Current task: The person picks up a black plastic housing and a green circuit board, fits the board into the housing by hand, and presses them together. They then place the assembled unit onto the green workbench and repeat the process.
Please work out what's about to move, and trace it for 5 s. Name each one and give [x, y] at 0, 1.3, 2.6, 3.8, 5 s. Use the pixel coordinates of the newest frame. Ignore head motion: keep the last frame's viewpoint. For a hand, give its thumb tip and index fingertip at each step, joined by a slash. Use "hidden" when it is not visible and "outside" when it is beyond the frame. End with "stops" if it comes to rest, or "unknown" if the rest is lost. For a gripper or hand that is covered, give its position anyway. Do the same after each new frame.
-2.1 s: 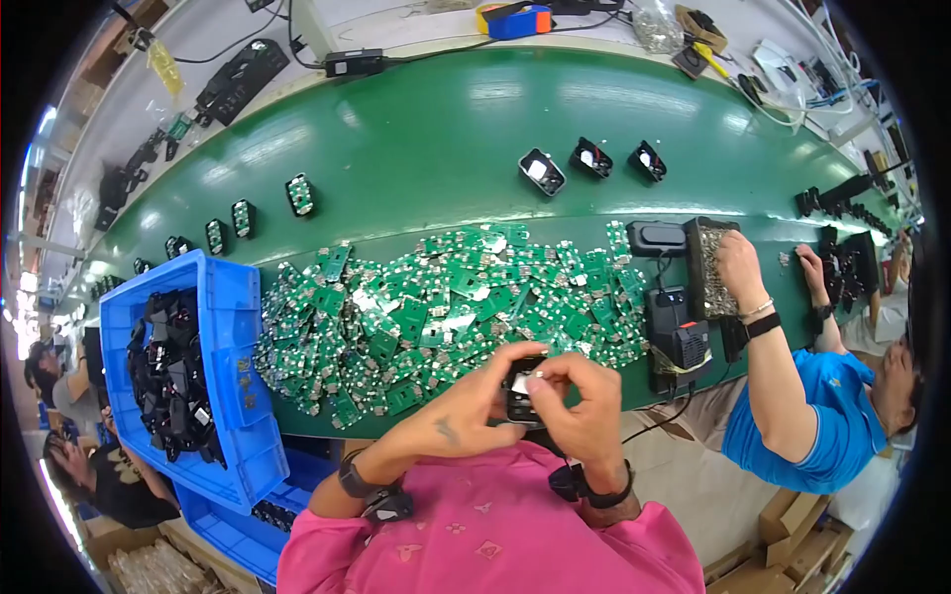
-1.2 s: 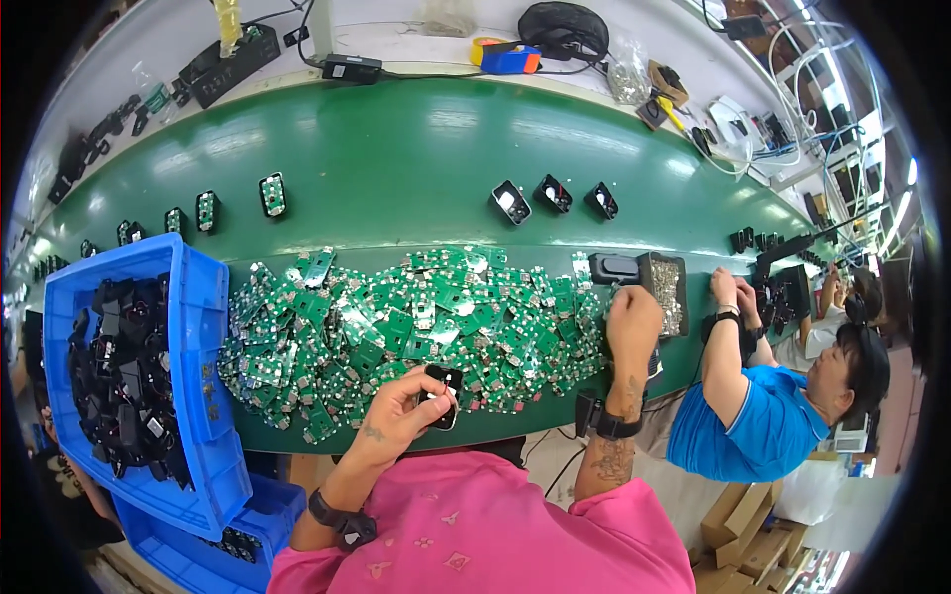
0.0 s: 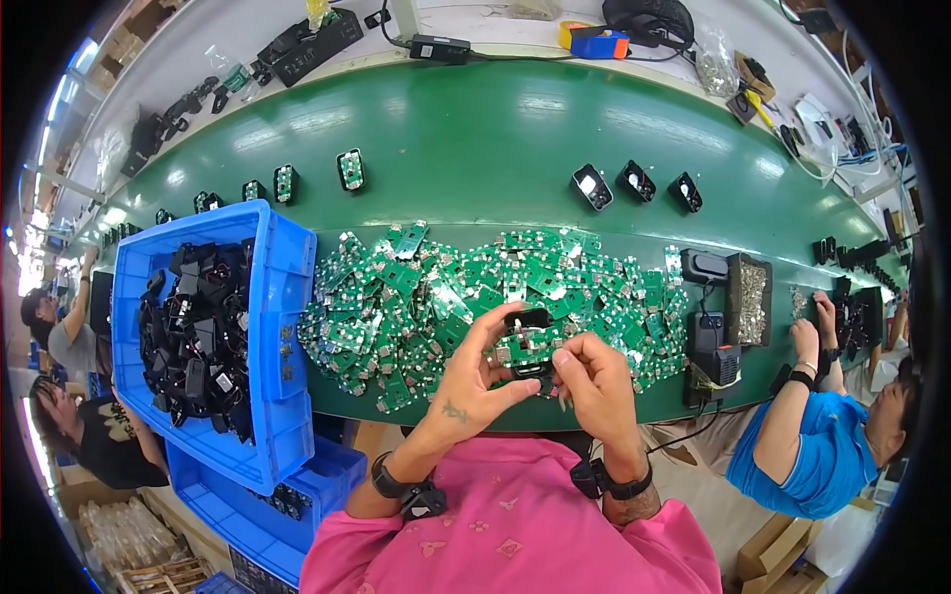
black plastic housing: [530, 342] [510, 335] [507, 341] [514, 348] [508, 342]
green circuit board: [528, 349] [515, 354] hidden [494, 357] [505, 347]
left hand: [539, 390]/[517, 304] [510, 367]/[519, 317] [507, 380]/[529, 331] [495, 373]/[475, 317] [500, 348]/[498, 315]
right hand: [559, 354]/[559, 363] [536, 371]/[539, 368] [529, 370]/[534, 376] [501, 368]/[503, 374] [521, 355]/[539, 372]

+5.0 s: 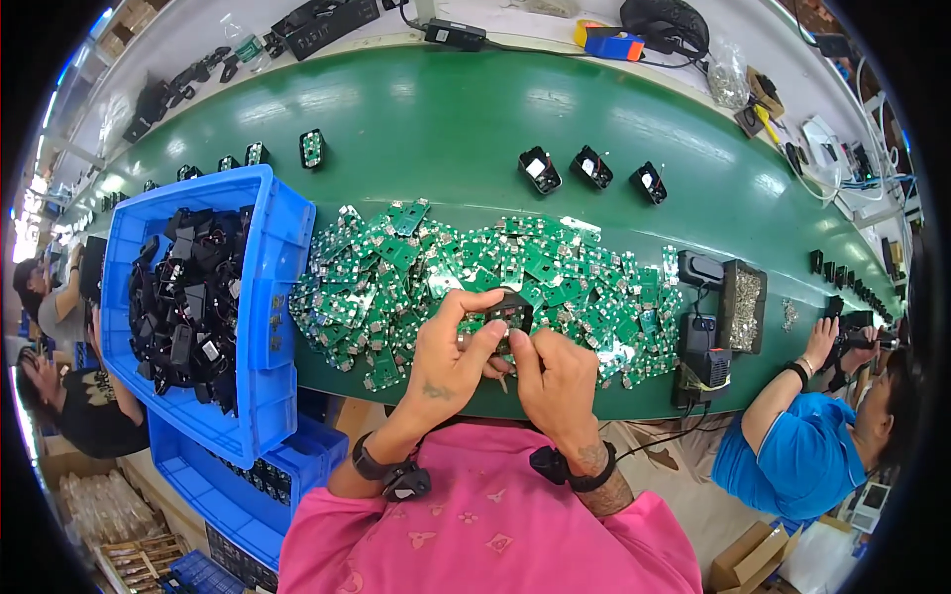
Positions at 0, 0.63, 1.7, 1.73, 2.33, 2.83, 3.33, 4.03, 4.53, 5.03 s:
black plastic housing: [508, 318] [527, 337] [519, 358] [514, 359] [434, 140] [393, 141] stops
green circuit board: [502, 327] hidden [517, 357] [513, 358] [437, 219] [393, 140] stops
black plastic housing: [539, 171] [539, 171] [539, 171] [539, 171] [539, 171] [553, 197] [567, 359] [403, 373] [450, 348] [444, 353]
green circuit board: hidden hidden hidden hidden hidden hidden hidden [504, 312] [530, 318] [483, 326]
left hand: [496, 328]/[496, 295] [510, 350]/[510, 325] [507, 335]/[518, 315] [512, 348]/[520, 315] [435, 159]/[421, 108] [543, 235]/[544, 181] [529, 408]/[549, 362] [412, 406]/[413, 405] [473, 344]/[481, 353] [484, 348]/[490, 344]
right hand: [517, 338]/[532, 357] [521, 363]/[530, 305] [501, 387]/[517, 328] [501, 386]/[516, 328] [548, 370]/[555, 341] [586, 337]/[590, 326] [549, 370]/[554, 363] [513, 332]/[521, 302] [538, 338]/[547, 320] [503, 367]/[499, 343]

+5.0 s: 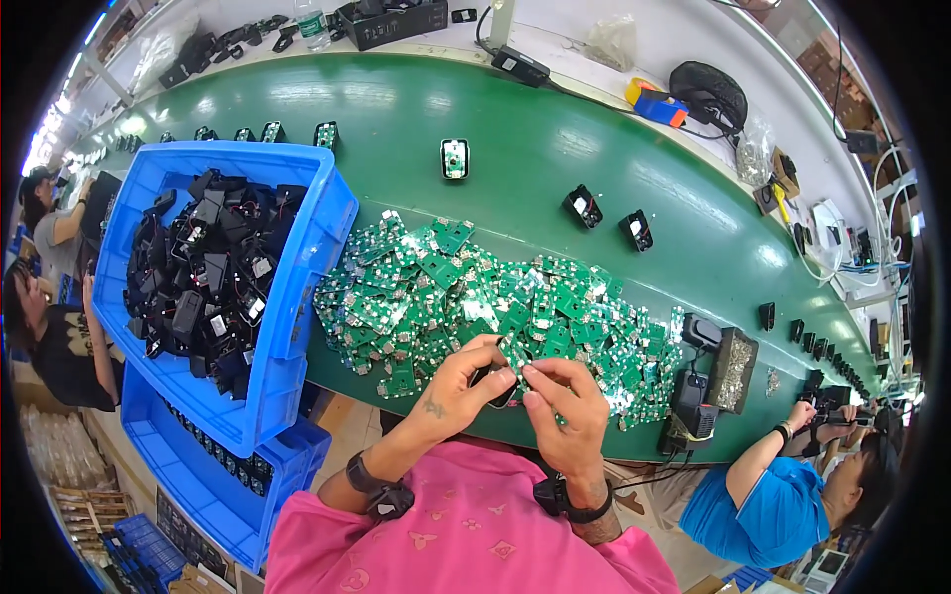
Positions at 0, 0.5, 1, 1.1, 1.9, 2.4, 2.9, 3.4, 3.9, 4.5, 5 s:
black plastic housing: [496, 379] [504, 382] [511, 362] [512, 363] [527, 368] [527, 362] [521, 357] [517, 358] [537, 366] [521, 373] [541, 359]
green circuit board: [514, 356] [534, 391] [541, 374] [538, 370] [511, 361] [508, 366] [518, 369] [521, 366] [522, 363] [516, 362] [516, 358]
left hand: [512, 376]/[516, 373] [514, 405]/[515, 398] [512, 380]/[516, 372] [510, 380]/[515, 372] [513, 385]/[520, 328] [512, 378]/[524, 334] [512, 382]/[531, 331] [505, 393]/[539, 347] [516, 384]/[527, 327] [508, 373]/[527, 324] [495, 360]/[513, 319]
right hand: [525, 397]/[528, 374] [543, 395]/[544, 372] [566, 364]/[552, 377] [563, 360]/[547, 378] [525, 368]/[529, 394] [527, 368]/[517, 364] [536, 385]/[541, 380] [531, 393]/[536, 388] [543, 369]/[543, 370] [525, 363]/[519, 374] [521, 374]/[518, 390]

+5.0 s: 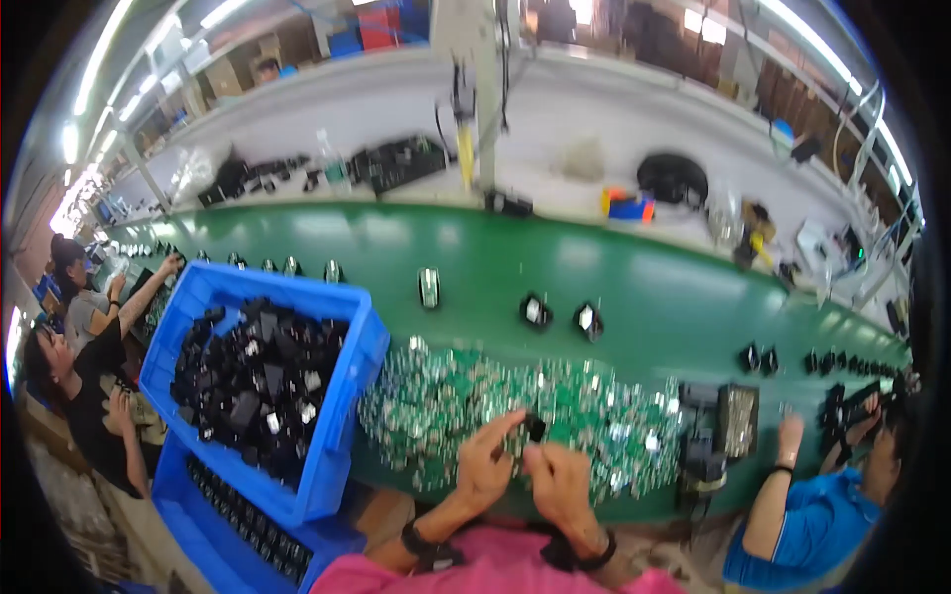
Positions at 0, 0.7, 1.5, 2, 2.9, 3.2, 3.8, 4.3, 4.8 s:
black plastic housing: [532, 431] [521, 434] [515, 433] [521, 437] [525, 450] [527, 472] [511, 458] [528, 451] [456, 293]
green circuit board: [524, 445] [522, 440] [514, 443] [520, 439] hidden hidden [512, 459] [527, 453] [458, 292]
left hand: [506, 447]/[515, 412] [505, 445]/[515, 411] [514, 441]/[515, 416] [520, 439]/[526, 416] [524, 463]/[528, 428] [531, 487]/[531, 449] [502, 430]/[514, 462] [528, 455]/[529, 437] [468, 315]/[449, 278]
right hand: [526, 453]/[527, 468] [529, 454]/[529, 466] [528, 448]/[540, 462] [532, 450]/[533, 429] [523, 475]/[523, 453] [538, 482]/[531, 458] [510, 485]/[526, 435] [523, 474]/[534, 434] [521, 490]/[524, 461]

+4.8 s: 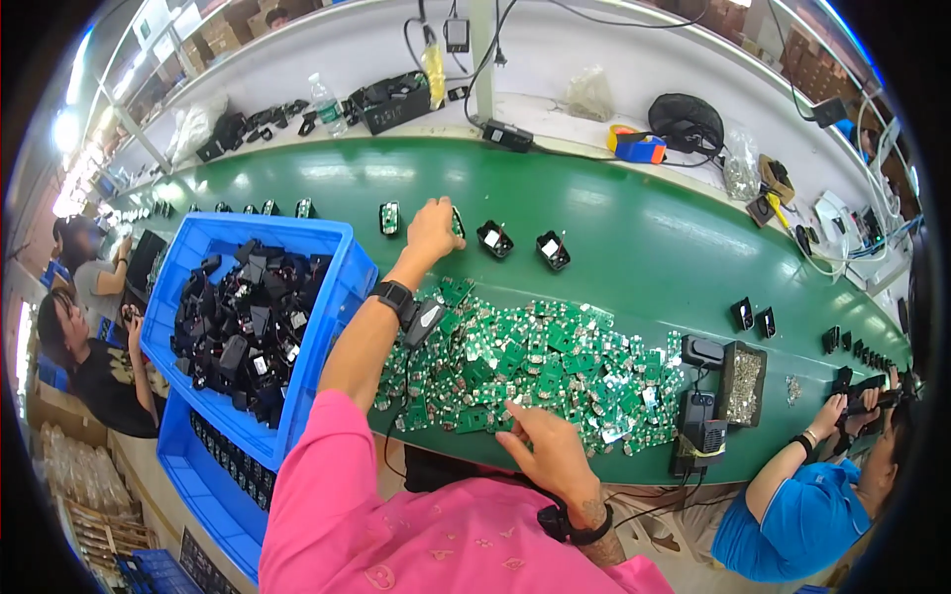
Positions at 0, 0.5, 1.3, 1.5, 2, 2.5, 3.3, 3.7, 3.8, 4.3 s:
black plastic housing: [452, 226] [429, 223] stops
green circuit board: [455, 224] [429, 222] stops
black plastic housing: [495, 239] [504, 237] [487, 408] [465, 403] [461, 402] [461, 385] [475, 386] [475, 389] [475, 388] [469, 379]
green circuit board: hidden hidden hidden hidden [550, 337] [505, 396] [500, 394] [486, 395] [483, 396] [480, 400]
left hand: [465, 249]/[446, 210] [497, 259]/[477, 228] [497, 451]/[509, 409] [478, 440]/[483, 426] [486, 416]/[484, 423] [493, 403]/[493, 393] [492, 405]/[493, 371] [493, 406]/[495, 373] [494, 406]/[496, 373] [492, 406]/[493, 365]
right hand: [506, 438]/[510, 406] [524, 431]/[529, 404] [512, 424]/[509, 411] [539, 379]/[549, 373] [543, 345]/[557, 324] [526, 382]/[533, 380] [518, 390]/[528, 373] [504, 396]/[501, 385] stops

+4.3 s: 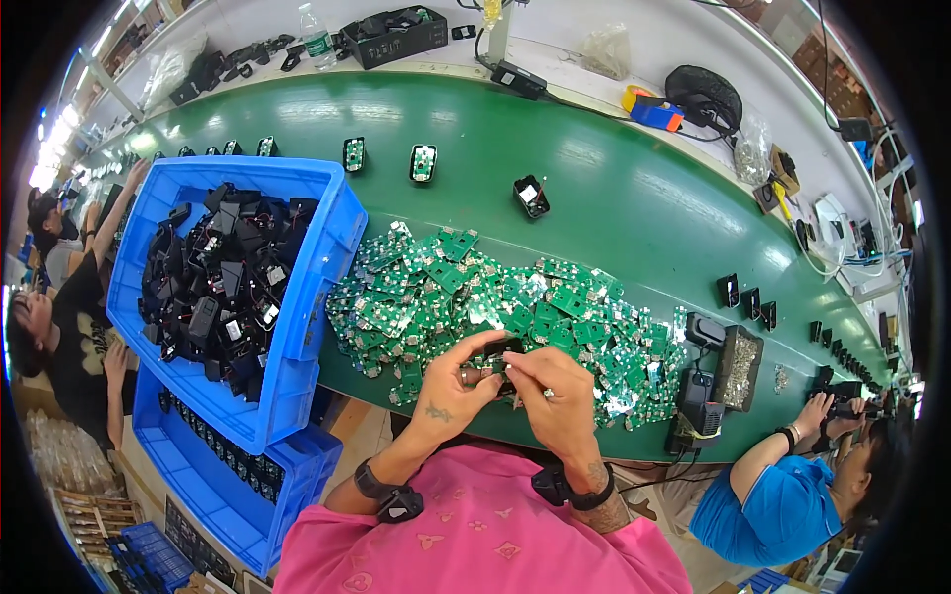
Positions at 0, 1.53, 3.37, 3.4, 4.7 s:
green circuit board: [487, 371] [505, 374] [508, 370] [507, 369] [513, 353]
right hand: [517, 372]/[512, 359] [522, 387]/[526, 389] [522, 375]/[523, 380] [516, 376]/[518, 381] [523, 370]/[530, 385]

